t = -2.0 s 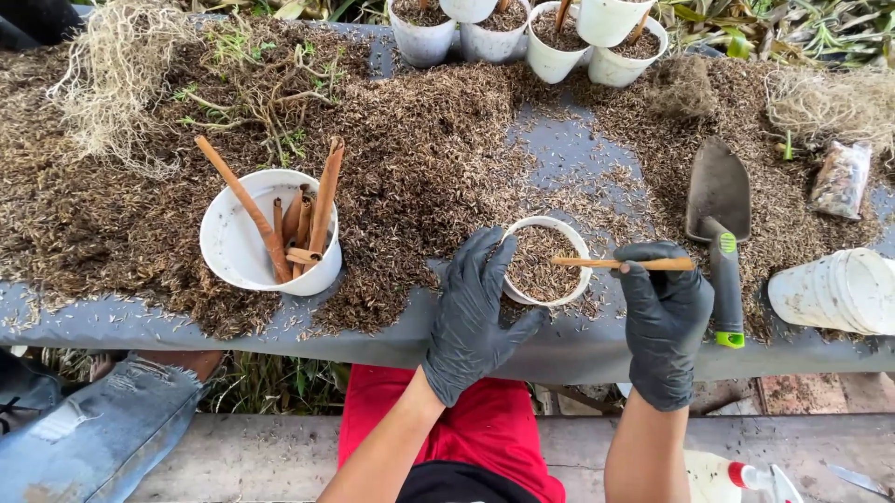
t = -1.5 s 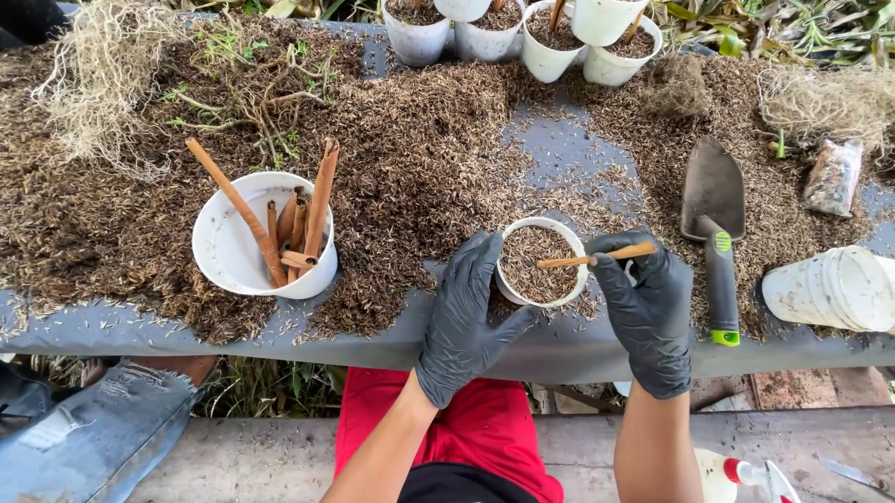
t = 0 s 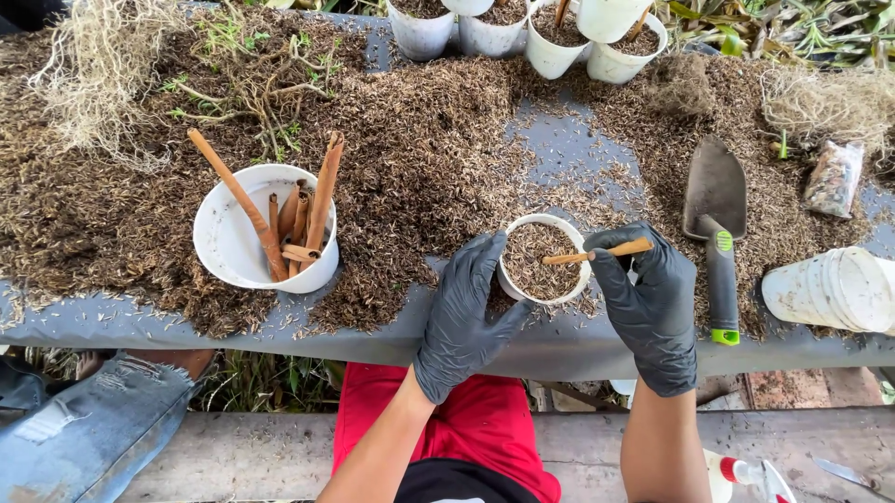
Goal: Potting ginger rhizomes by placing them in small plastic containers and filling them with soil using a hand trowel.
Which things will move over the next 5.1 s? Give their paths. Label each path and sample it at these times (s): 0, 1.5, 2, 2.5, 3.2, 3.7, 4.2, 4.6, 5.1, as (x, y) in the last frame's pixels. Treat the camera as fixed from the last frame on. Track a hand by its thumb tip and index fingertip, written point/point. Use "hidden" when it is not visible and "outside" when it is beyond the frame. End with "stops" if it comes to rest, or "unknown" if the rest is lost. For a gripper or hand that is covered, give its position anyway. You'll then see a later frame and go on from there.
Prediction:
cinnamon stick: (597, 253) hidden hidden (593, 401) (604, 284) (598, 289) (591, 283) (589, 279) (588, 272)
left hand: (531, 298)/(503, 231) (504, 286)/(488, 242) (499, 281)/(483, 241) (464, 284)/(474, 269) (466, 293)/(474, 283) (492, 293)/(489, 262) (508, 295)/(502, 253) stops

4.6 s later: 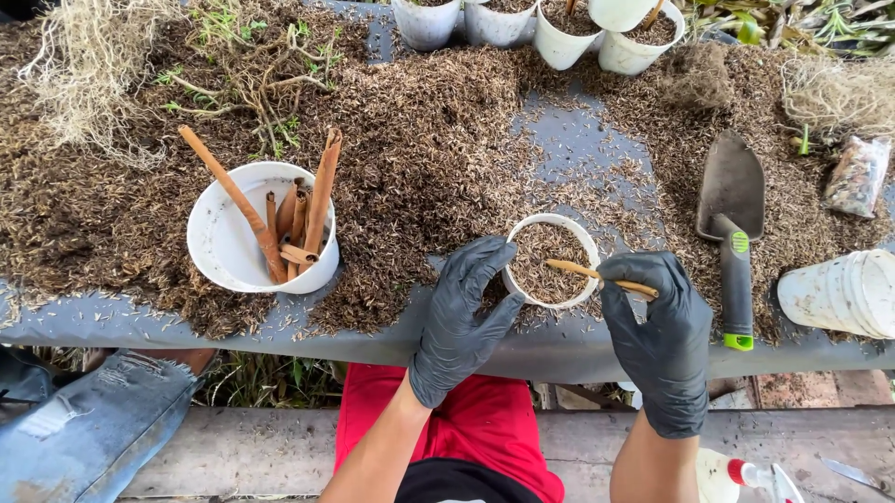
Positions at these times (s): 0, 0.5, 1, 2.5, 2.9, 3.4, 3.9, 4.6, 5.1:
cinnamon stick: (601, 277) (600, 269) (601, 268) (583, 246) stops
right hand: (608, 271)/(604, 274) (609, 264)/(603, 268) (612, 263)/(603, 265) (581, 244)/(579, 245) (569, 244)/(568, 246) (561, 248)/(564, 246) (564, 245)/(577, 237) (575, 245)/(575, 241) (559, 245)/(566, 238)

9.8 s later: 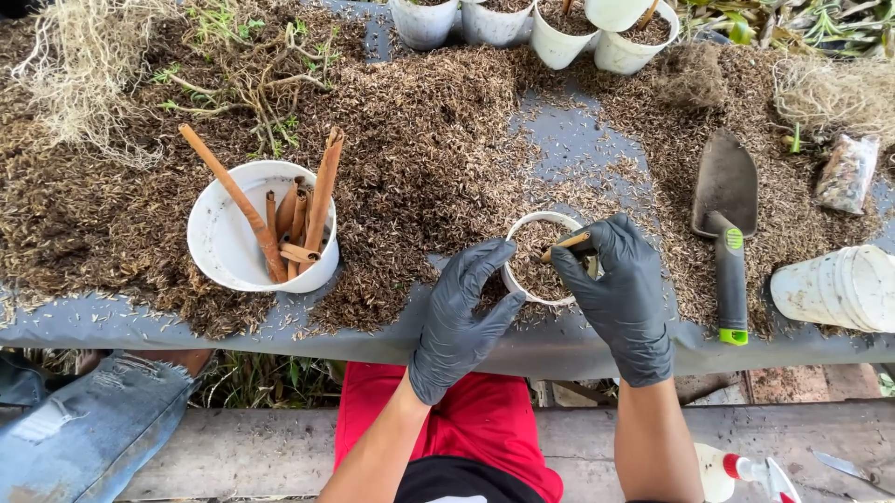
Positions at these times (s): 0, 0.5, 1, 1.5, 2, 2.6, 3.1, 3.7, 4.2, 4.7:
right hand: (556, 246)/(570, 249) (555, 246)/(561, 241) (552, 248)/(564, 249) (553, 247)/(562, 251) (573, 262)/(583, 232) (553, 251)/(557, 251) (557, 251)/(563, 248) (536, 310)/(577, 236) (573, 316)/(583, 289) (583, 304)/(585, 281)

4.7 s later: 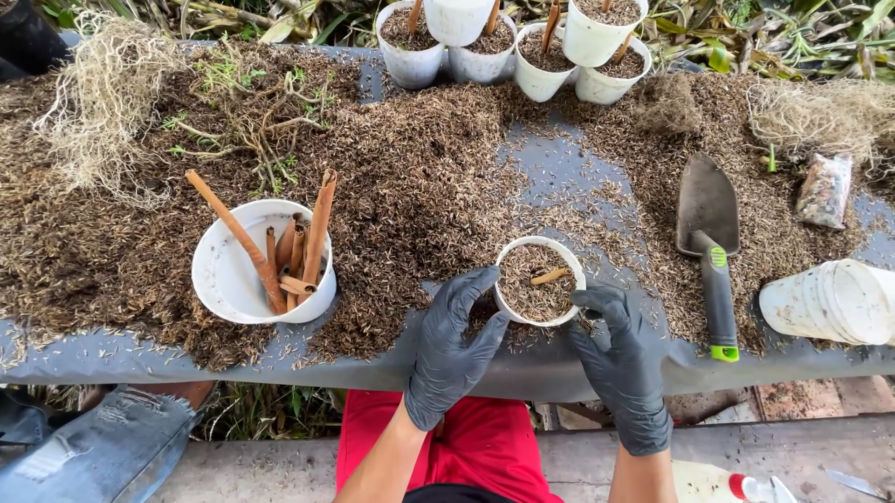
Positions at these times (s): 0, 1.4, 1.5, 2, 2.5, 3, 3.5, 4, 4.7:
white plastic cup of soil: (538, 282) (540, 283) (542, 291) (547, 303) (538, 282) stops
white cup with soil and cinnamon stick: (603, 24) (603, 24) (603, 24) (603, 24) (603, 24) (603, 24) (607, 18) (621, 13) (576, 168)
right hand: (575, 322)/(575, 300) (574, 317)/(577, 301) (571, 335)/(578, 309) (577, 343)/(586, 323) (570, 328)/(579, 292) (644, 233)/(655, 202) (618, 46)/(620, 25) (635, 32)/(638, 25) (595, 197)/(601, 183)

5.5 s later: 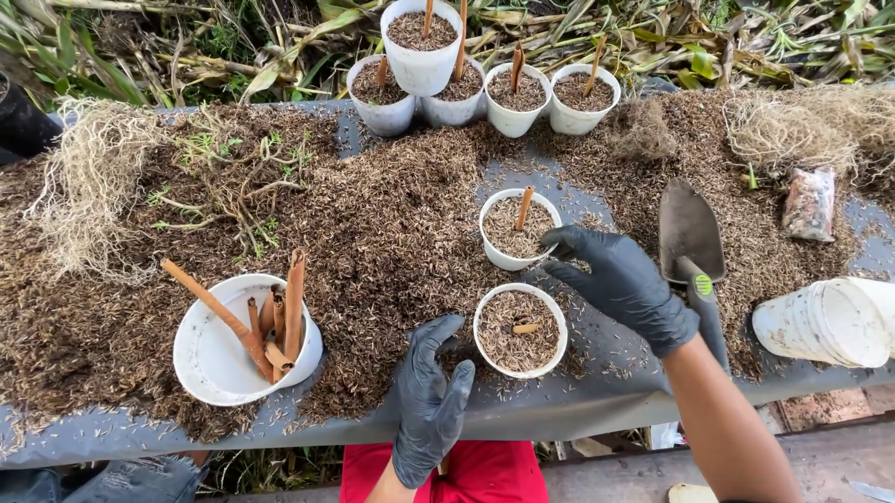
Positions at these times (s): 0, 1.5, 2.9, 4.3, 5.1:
white cup with soil and cinnamon stick: (516, 99) (539, 113) (564, 186) stops
white cup with soil and cinnamon stick: (421, 46) (421, 46) (420, 46) (522, 95) (521, 96)
left hand: (466, 360)/(455, 323) (444, 357)/(449, 336) (436, 355)/(443, 339) stops
right hand: (545, 271)/(543, 240) (560, 136)/(563, 130) (441, 66)/(436, 43) (544, 111)/(545, 105) (538, 105)/(540, 99)

